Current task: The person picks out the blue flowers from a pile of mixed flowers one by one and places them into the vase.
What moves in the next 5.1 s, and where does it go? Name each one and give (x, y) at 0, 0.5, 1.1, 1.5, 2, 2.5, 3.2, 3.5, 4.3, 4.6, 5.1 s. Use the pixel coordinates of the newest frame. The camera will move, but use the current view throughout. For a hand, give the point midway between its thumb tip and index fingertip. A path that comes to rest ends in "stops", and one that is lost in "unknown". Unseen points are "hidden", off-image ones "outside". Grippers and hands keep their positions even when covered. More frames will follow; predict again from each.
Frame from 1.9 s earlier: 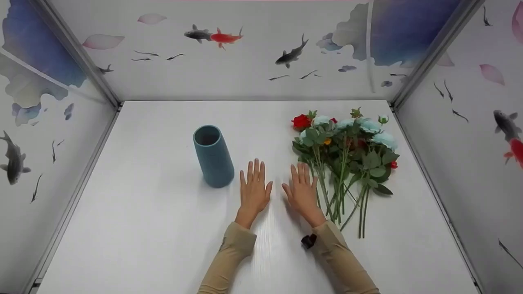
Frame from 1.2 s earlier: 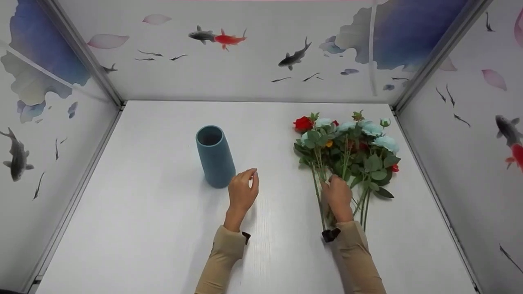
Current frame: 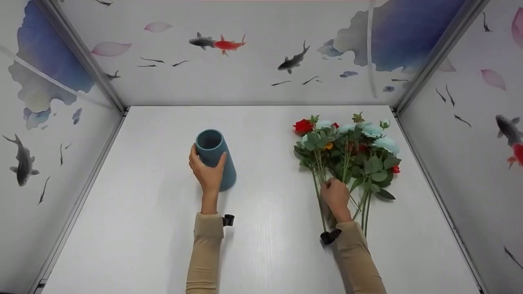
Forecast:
teal ceramic vase: (217, 160) (216, 160) (217, 160) (217, 160) (218, 161) (219, 161) (220, 162) (221, 163) (224, 165) stops
light blue flower stem: (320, 151) (319, 149) (320, 145) (318, 141) (316, 139) (307, 137) (304, 135) (299, 134) (292, 132) (290, 131) (287, 131)
left hand: (215, 150) (215, 149) (215, 149) (215, 150) (216, 150) (217, 150) (218, 151) (220, 152) (223, 154) stops
right hand: (328, 187) (326, 182) (323, 177) (320, 175) (317, 174) (313, 175) (308, 174) (304, 173) (297, 173) (295, 173) (292, 172)

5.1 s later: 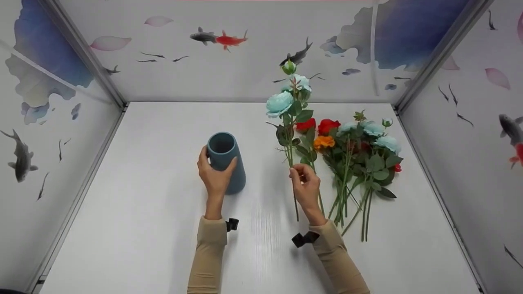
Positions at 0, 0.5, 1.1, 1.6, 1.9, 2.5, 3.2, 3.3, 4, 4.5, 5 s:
light blue flower stem: (289, 129) (288, 128) (290, 126) (288, 125) (286, 125) (281, 126) (281, 125) (281, 125) (280, 125) (279, 125) (274, 124)
left hand: (226, 153) (220, 159) (255, 170) (267, 175) (271, 177) (274, 178) (280, 183) stops
right hand: (294, 170) (293, 170) (292, 168) (288, 168) (286, 168) stops

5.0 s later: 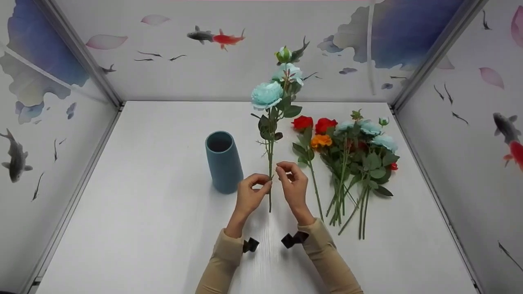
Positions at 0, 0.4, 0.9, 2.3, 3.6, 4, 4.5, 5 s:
light blue flower stem: (272, 123) (268, 119) (256, 113) (233, 97) (205, 68) (194, 58) stops
left hand: (275, 182) (271, 179) (263, 173) (250, 164) (231, 141) (225, 132) (224, 131) (221, 129)
right hand: (282, 167) (294, 174) (307, 186) (342, 190) (352, 188) (351, 183) (347, 175) (345, 173)

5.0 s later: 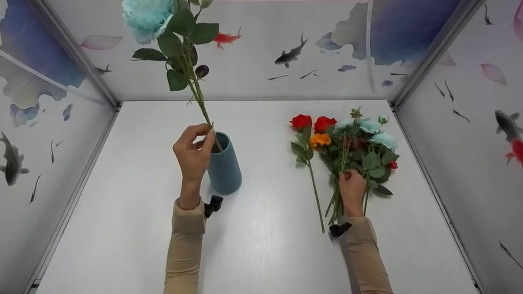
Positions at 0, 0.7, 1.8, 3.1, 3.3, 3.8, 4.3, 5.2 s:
light blue flower stem: (186, 59) (185, 61) (184, 58) (188, 64) (191, 68) (193, 73) (195, 78) (197, 82)
left hand: (217, 131) (217, 131) (216, 127) (214, 132) (214, 135) (217, 137) (217, 140) (217, 143)

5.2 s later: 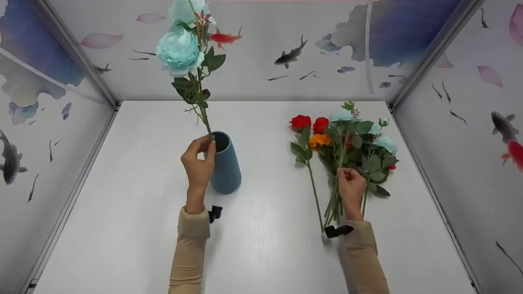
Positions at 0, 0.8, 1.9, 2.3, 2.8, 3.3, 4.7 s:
light blue flower stem: (199, 82) (202, 88) (207, 97) (210, 102) (211, 105) (215, 108) (224, 110)
light blue flower stem: (342, 147) (332, 144) (326, 144) (323, 144) (319, 144) stops
right hand: (342, 171) (330, 172) (327, 173) (325, 173) (324, 175) stops

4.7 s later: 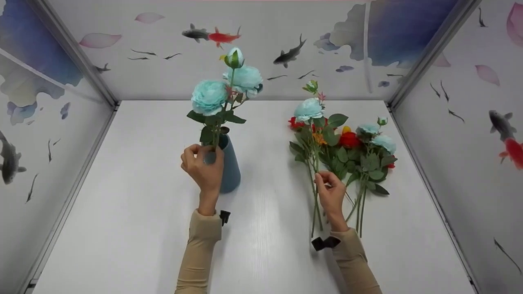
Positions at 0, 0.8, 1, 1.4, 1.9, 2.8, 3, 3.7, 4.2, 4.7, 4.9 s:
light blue flower stem: (314, 142) (314, 142) (313, 142) (314, 140) (313, 137) (311, 136) (310, 135) (304, 135) (300, 134) (295, 134) (292, 135)
left hand: (219, 148) (224, 153) (233, 161) (249, 170) (257, 176) (265, 180) (265, 180) (268, 182) (270, 182) (275, 185) (277, 186)
right hand: (319, 176) (319, 176) (318, 175) (319, 174) (316, 173) (313, 172) (312, 173) (305, 172) (301, 172) (297, 172) (295, 173)

